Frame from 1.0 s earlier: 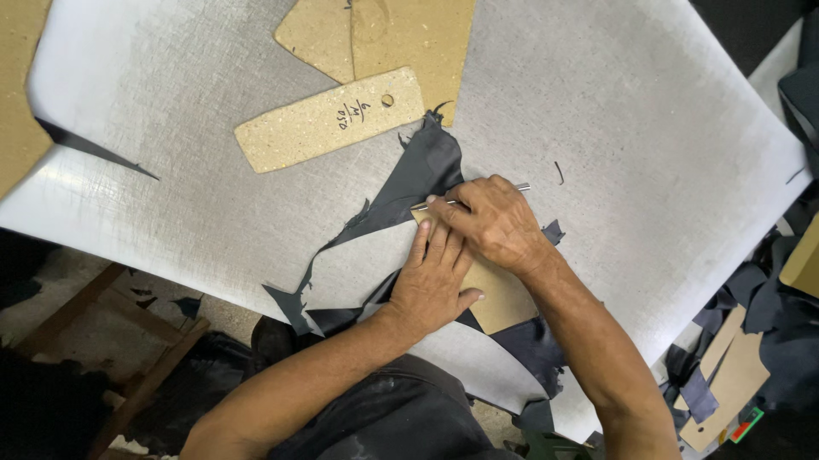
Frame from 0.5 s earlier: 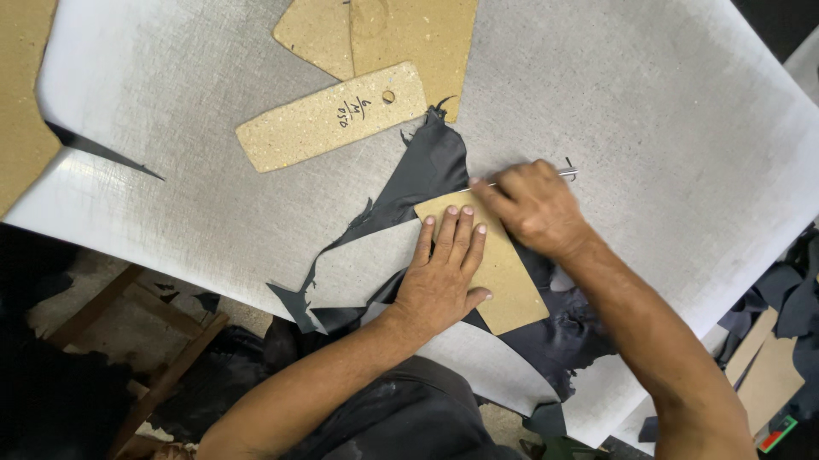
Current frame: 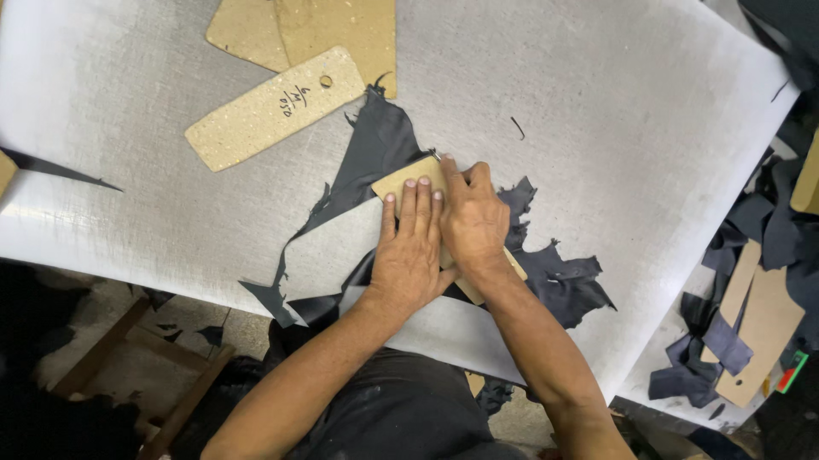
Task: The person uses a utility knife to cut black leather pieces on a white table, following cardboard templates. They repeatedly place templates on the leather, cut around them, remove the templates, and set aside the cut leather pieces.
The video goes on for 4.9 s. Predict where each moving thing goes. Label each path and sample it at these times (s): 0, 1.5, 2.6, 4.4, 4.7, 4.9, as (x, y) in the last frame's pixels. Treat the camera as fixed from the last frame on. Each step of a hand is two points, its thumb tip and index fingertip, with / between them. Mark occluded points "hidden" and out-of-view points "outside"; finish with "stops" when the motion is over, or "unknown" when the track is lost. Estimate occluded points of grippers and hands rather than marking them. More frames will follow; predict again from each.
metal utility knife: (445, 166) (446, 336) (487, 329) (817, 345) outside (744, 334)
rectangular cardboard template with hole: (445, 233) (445, 233) (462, 252) hidden hidden hidden
wide cardboard template with curved notch: (764, 330) (764, 330) (764, 330) (764, 330) (764, 330) outside
left hand: (466, 266)/(436, 192) (458, 279)/(507, 274) (426, 215)/(464, 248) (463, 321)/(473, 302) (470, 318)/(481, 296) (464, 306)/(474, 283)
right hand: (449, 189)/(447, 159) (447, 341)/(464, 323) (486, 342)/(486, 318) outside outside (733, 330)/(779, 330)

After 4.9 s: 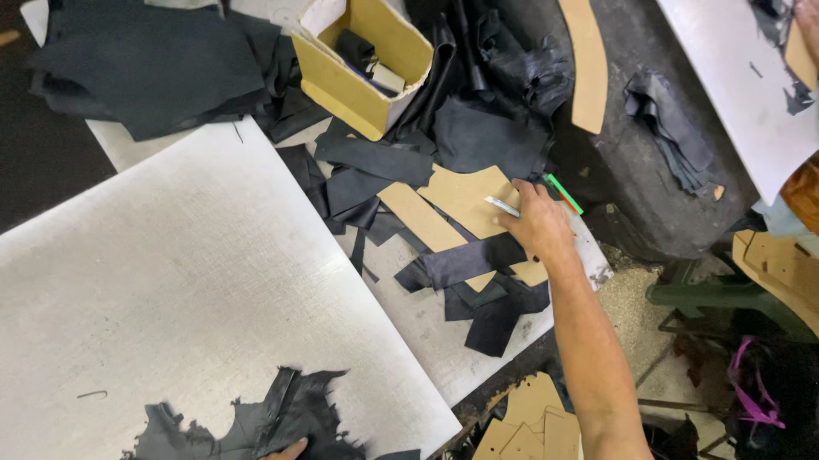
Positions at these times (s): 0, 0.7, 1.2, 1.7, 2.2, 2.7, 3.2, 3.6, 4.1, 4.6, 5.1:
metal utility knife: (504, 207) (507, 275) (508, 321) (451, 306) (382, 288) (465, 316) (429, 335) (479, 279) (540, 210) (435, 409) (262, 447)
wide cardboard template with curved notch: (480, 207) (456, 340) (458, 352) (460, 322) stops
flat black leather strip: (376, 160) (376, 160) (376, 160) (369, 159) (362, 236) (404, 256) stops
long glossy purplish-black leather strip: (470, 261) (470, 261) (470, 261) (470, 261) (470, 261) (450, 276) (404, 364) (425, 378) stops
wide dark leather piece: hidden (470, 199) (470, 199) (470, 199) (470, 199) (470, 199) (470, 199) (469, 197) (468, 194) (366, 458) outside
left hand: (333, 448)/(329, 413) (317, 449)/(317, 422) (311, 449)/(311, 424) (330, 456)/(322, 419) (342, 452)/(335, 412) (329, 456)/(322, 422) (333, 446)/(326, 411) (339, 440)/(334, 406) (335, 447)/(333, 413) outside outside
right hand: (495, 215)/(515, 176) (498, 328)/(497, 321) (480, 330)/(482, 322) (369, 220)/(352, 172) (395, 276)/(377, 255) (465, 301)/(462, 286) (435, 336)/(421, 316) (404, 183)/(409, 155) (508, 204)/(508, 192) (418, 409)/(405, 402) outside/(259, 437)

